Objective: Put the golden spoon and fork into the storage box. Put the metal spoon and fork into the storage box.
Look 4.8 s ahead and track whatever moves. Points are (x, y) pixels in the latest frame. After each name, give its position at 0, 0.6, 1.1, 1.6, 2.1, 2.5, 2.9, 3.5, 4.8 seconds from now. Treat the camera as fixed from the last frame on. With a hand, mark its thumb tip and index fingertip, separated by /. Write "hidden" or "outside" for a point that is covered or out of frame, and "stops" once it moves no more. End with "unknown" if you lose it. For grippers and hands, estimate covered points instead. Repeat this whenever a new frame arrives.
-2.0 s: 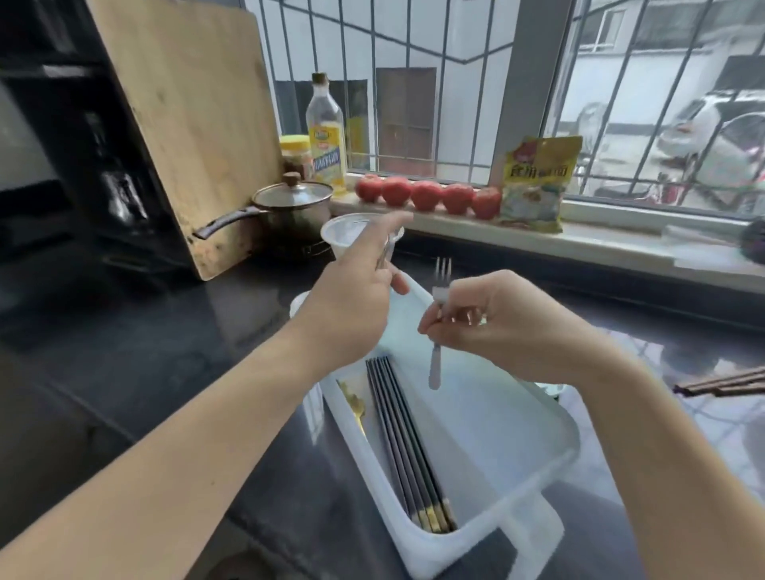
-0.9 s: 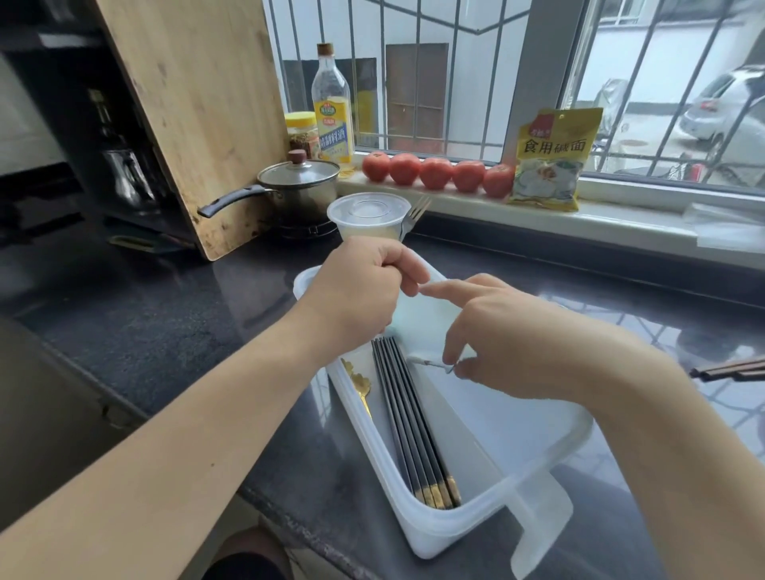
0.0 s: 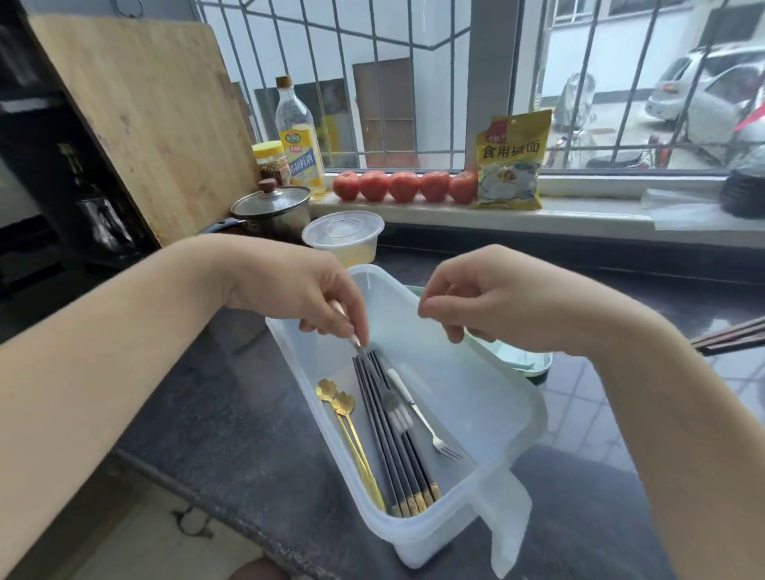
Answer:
small fork with white handle: (369, 370) (421, 439) (431, 433) (425, 418) stops
left hand: (355, 331)/(365, 342) (397, 398)/(392, 380) (395, 364)/(395, 364) (385, 292)/(422, 316) outside outside outside outside (695, 390)/(731, 382)
right hand: (425, 305)/(426, 320) (446, 279)/(445, 297) (444, 283)/(443, 299) (456, 268)/(450, 285) outside outside outside outside outside

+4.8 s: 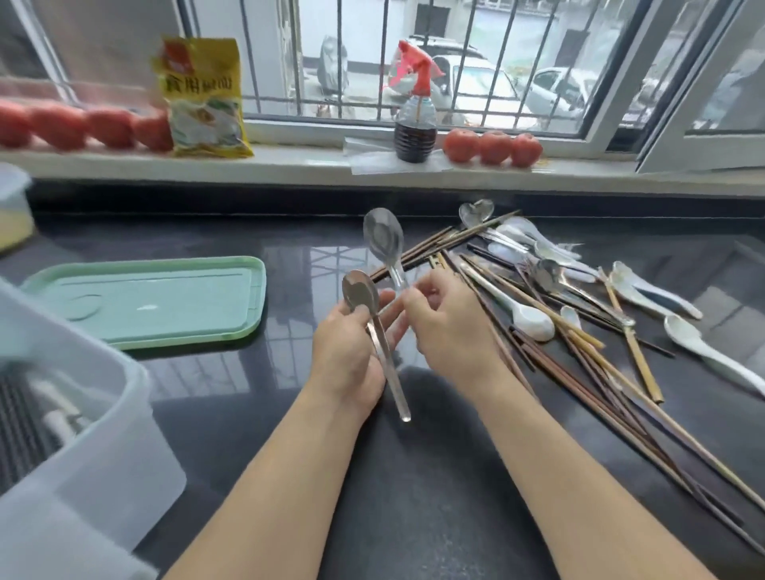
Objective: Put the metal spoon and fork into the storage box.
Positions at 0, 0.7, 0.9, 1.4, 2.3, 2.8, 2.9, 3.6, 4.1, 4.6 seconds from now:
bunch of metal spoons: (377, 337) (379, 334) (382, 340) (385, 347) (407, 355) (391, 343) (412, 346) (405, 362) (391, 358) (397, 358)
metal spoon: hidden hidden hidden hidden (562, 280) (465, 324) (451, 348) hidden hidden hidden
left hand: (365, 308)/(388, 294) (366, 302)/(385, 293) (373, 302)/(388, 290) (384, 305)/(397, 289) (418, 296)/(430, 300) (392, 276)/(414, 290) (412, 288)/(440, 293) (400, 299)/(425, 295) (387, 298)/(408, 300) (389, 301)/(410, 302)
right hand: (409, 294)/(405, 303) (450, 286)/(450, 310) (457, 287)/(458, 312) (454, 298)/(453, 315) (567, 260)/(563, 275) (472, 263)/(462, 280) (448, 280)/(441, 291) (421, 300)/(410, 304) (619, 294)/(591, 290) (559, 284)/(565, 292)

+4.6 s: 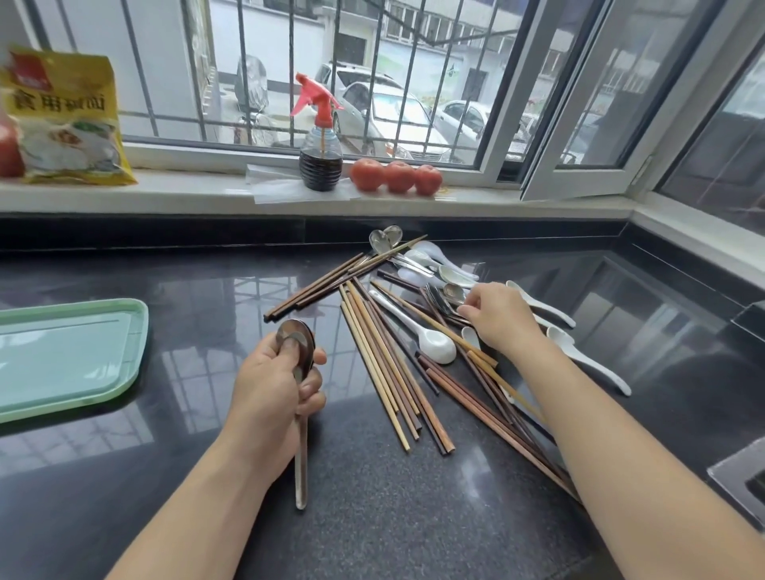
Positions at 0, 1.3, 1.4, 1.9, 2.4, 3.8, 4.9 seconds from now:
bunch of metal spoons: (301, 401) (290, 386) (297, 386) (290, 395) (293, 395) (271, 385) (284, 390)
metal spoon: (469, 304) (320, 365) (319, 365) hidden hidden hidden hidden
metal spoon: hidden hidden hidden (452, 311) (467, 304) (291, 415) hidden
left hand: (292, 341)/(313, 340) (260, 328)/(289, 314) (271, 331)/(300, 319) (268, 335)/(291, 331) (277, 334)/(294, 331) (234, 335)/(255, 319) (273, 338)/(279, 332)
right hand: (462, 306)/(467, 314) (324, 356)/(317, 332) (322, 358)/(310, 340) (309, 362)/(293, 366) (471, 319)/(470, 325) (286, 379)/(263, 360) (461, 289)/(455, 271)

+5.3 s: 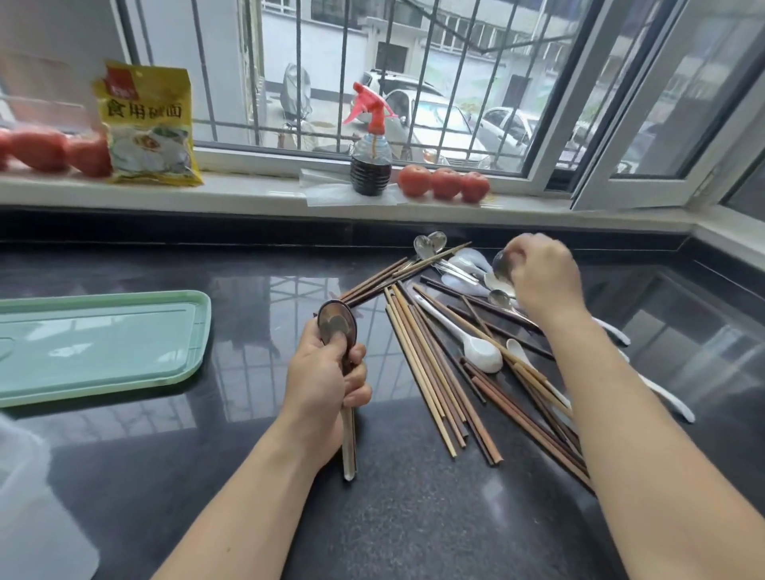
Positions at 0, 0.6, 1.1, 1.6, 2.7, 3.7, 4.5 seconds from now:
bunch of metal spoons: (344, 383) (360, 389) (356, 393) (352, 394) (328, 368) (316, 363) (329, 376)
metal spoon: (508, 268) (353, 380) hidden hidden hidden hidden hidden
left hand: (338, 332)/(355, 321) (342, 312)/(385, 328) (360, 331)/(379, 327) (362, 332)/(374, 316) (316, 319)/(328, 331) (300, 313)/(313, 313) (319, 315)/(326, 325)
right hand: (519, 254)/(509, 255) (371, 320)/(374, 333) (362, 315)/(374, 308) (350, 310)/(349, 319) (451, 241)/(454, 262) (393, 337)/(364, 327) (455, 279)/(465, 283)

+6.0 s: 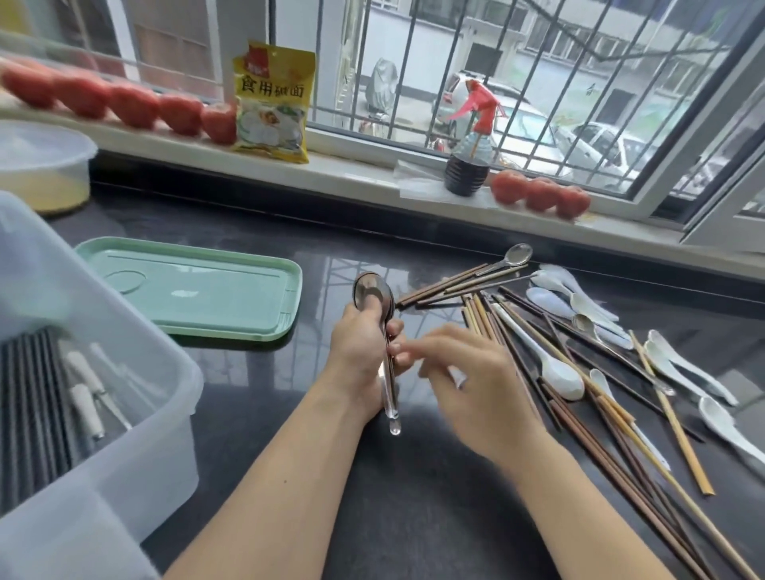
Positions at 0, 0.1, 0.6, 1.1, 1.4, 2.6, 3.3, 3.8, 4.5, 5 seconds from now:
bunch of metal spoons: (385, 347) (389, 350) (403, 361) (403, 360) (403, 362) (420, 378) (418, 384) (420, 387) (372, 324) (367, 351)
metal spoon: (504, 262) (504, 262) (504, 262) (504, 262) (500, 250) (447, 361) hidden hidden hidden hidden
long-handled metal spoon: (620, 353) (620, 353) (620, 353) (620, 353) (620, 353) (620, 353) (620, 353) (617, 354) (385, 319) hidden
left hand: (372, 298)/(383, 307) (378, 296)/(391, 304) (401, 294)/(416, 305) (398, 295)/(414, 299) (403, 297)/(417, 309) (416, 291)/(467, 328) (434, 319)/(452, 325) (429, 322)/(448, 330) (359, 301)/(370, 304) (348, 298)/(358, 307)
right hand: (431, 356)/(406, 344) (476, 333)/(452, 322) (493, 270)/(479, 264) (528, 254)/(526, 256) (522, 257)/(518, 258) (439, 297)/(434, 289) (484, 284)/(476, 274) (627, 370)/(627, 357) (403, 329)/(390, 302) (394, 333)/(383, 352)

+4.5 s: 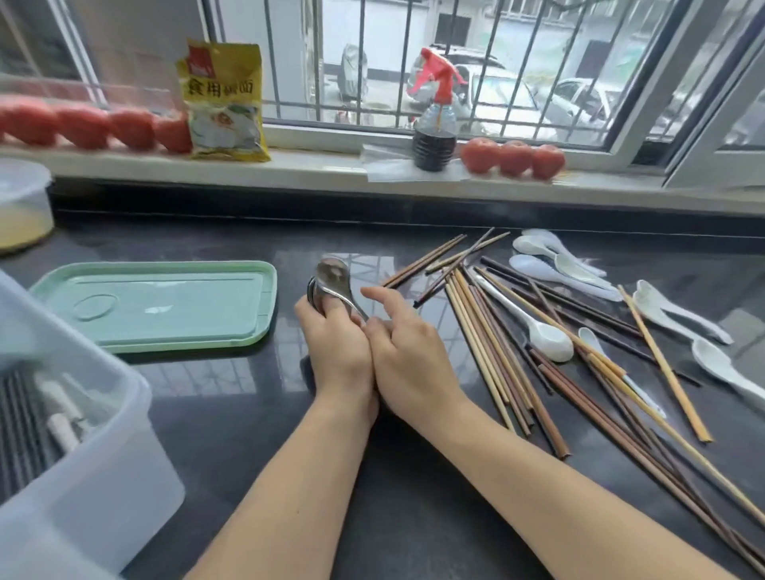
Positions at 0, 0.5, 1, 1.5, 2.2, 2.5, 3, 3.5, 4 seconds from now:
bunch of metal spoons: (344, 313) (347, 341) (369, 328) outside outside outside outside outside outside
long-handled metal spoon: (353, 306) hidden hidden hidden hidden hidden hidden outside outside
left hand: (328, 292)/(340, 293) (320, 290)/(332, 298) (345, 269)/(348, 276) outside outside outside unknown
right hand: (375, 314)/(359, 288) (364, 319)/(356, 340) (372, 391)/(346, 357) outside outside unknown

